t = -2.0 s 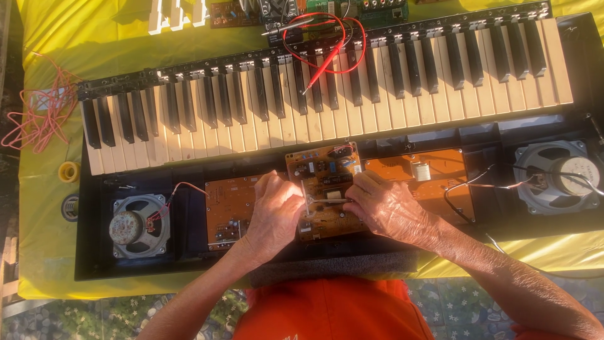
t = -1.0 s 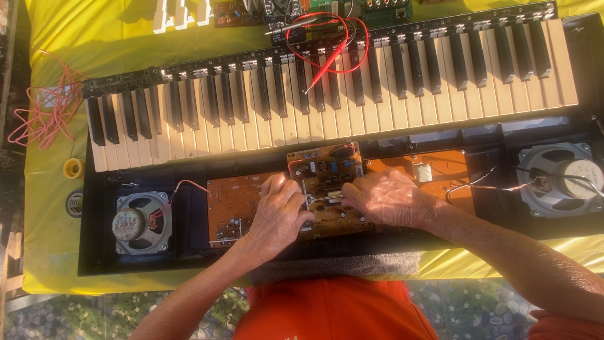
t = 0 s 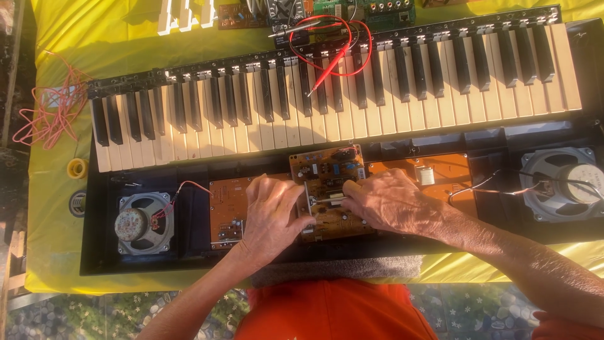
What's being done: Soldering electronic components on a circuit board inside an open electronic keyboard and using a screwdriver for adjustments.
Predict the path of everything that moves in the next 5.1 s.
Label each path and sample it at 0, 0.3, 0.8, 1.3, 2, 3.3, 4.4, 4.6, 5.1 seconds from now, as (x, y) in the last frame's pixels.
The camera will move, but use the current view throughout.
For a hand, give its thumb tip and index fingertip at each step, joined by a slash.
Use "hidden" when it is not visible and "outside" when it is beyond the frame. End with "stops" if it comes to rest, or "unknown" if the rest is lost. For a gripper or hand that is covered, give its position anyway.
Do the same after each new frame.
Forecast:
small metal screwdriver: (335, 198) (333, 200) (334, 201) (330, 201) (377, 155) (369, 136) (352, 133) (353, 135) (375, 142)
left hand: (317, 221)/(302, 192) (317, 217)/(306, 182) (317, 219)/(306, 182) (317, 219)/(306, 183) (316, 215)/(301, 177) (311, 168)/(314, 162) (310, 170)/(319, 157) stops
right hand: (341, 204)/(358, 200) (346, 205)/(356, 207) (343, 202)/(357, 203) (348, 204)/(361, 200) (395, 160)/(383, 150) (353, 138)/(357, 128) (341, 134)/(347, 130) (343, 133)/(348, 132) (369, 137)/(373, 136)

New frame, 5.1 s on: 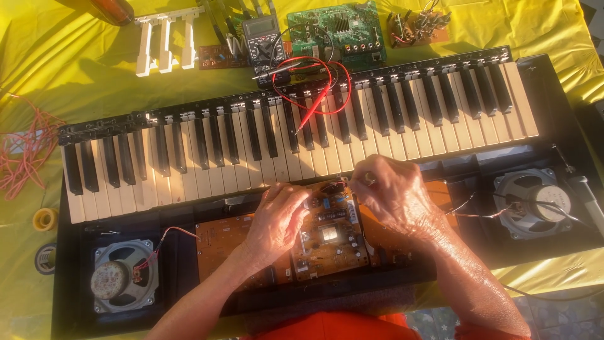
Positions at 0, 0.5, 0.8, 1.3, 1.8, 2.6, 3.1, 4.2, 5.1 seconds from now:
small metal screwdriver: (365, 178) (356, 182) (355, 182) (353, 178) (359, 175) (378, 190) (337, 188) (337, 192) (323, 199)
left hand: (305, 207)/(310, 193) (307, 209)/(310, 197) (307, 208)/(311, 198) (307, 206)/(312, 193) (294, 200)/(299, 196) (304, 197)/(305, 201) (307, 186)/(304, 183) (295, 198)/(299, 201) (293, 193)/(292, 202)
right hand: (359, 174)/(363, 172) (344, 188)/(348, 182) (345, 187)/(349, 184) (342, 188)/(354, 183) (342, 190)/(352, 178) (364, 183)/(361, 179) (335, 186)/(336, 181) (346, 175)/(337, 191) (325, 185)/(319, 192)

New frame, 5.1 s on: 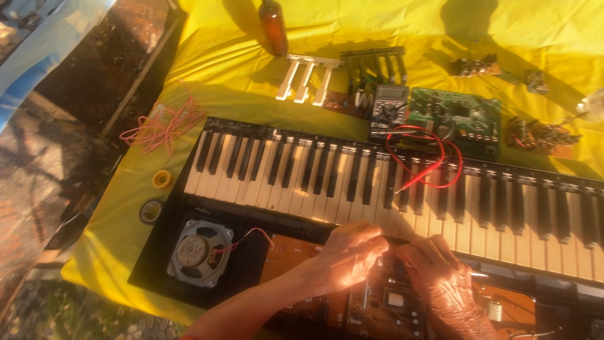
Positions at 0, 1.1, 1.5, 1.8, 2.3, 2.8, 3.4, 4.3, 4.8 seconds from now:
left hand: (379, 244)/(378, 253) (370, 256)/(381, 256) (370, 257)/(380, 252) (371, 254)/(379, 252) (376, 254)/(381, 252) (376, 255)/(380, 256) (378, 249)/(381, 255) stops
right hand: (409, 249)/(402, 254) (407, 254)/(399, 254) (411, 257)/(401, 256) (409, 256)/(400, 258) (409, 256)/(401, 257) (417, 262)/(400, 255) (421, 256)/(403, 253) (420, 256)/(400, 261) (420, 246)/(405, 256)

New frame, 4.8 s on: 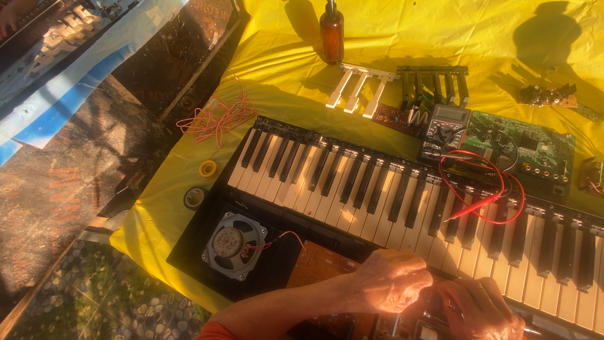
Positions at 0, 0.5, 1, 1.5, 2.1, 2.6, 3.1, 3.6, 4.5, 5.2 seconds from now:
left hand: (415, 277)/(420, 284) (414, 278)/(417, 284) (407, 275)/(404, 284) (403, 274)/(404, 284) (401, 274)/(401, 284) (396, 273)/(398, 284) (405, 274)/(410, 283) (403, 272)/(407, 282) (398, 271)/(403, 281) (399, 275)/(404, 281)
right hand: (462, 283)/(443, 290) (452, 288)/(445, 292) stops

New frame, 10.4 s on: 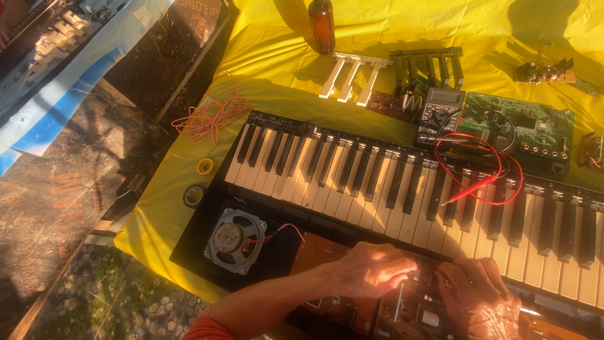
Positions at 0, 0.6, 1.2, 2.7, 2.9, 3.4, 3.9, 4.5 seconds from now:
small metal screwdriver: (448, 284) (447, 285) (445, 286) (445, 289) (446, 288) (448, 286) (437, 284) (505, 273)
right hand: (446, 272)/(442, 270) (449, 276)/(440, 273) (444, 278)/(439, 274) (453, 279)/(443, 274) (452, 280)/(443, 276) (451, 272)/(445, 273) (440, 274)/(442, 276) (496, 264)/(498, 263)

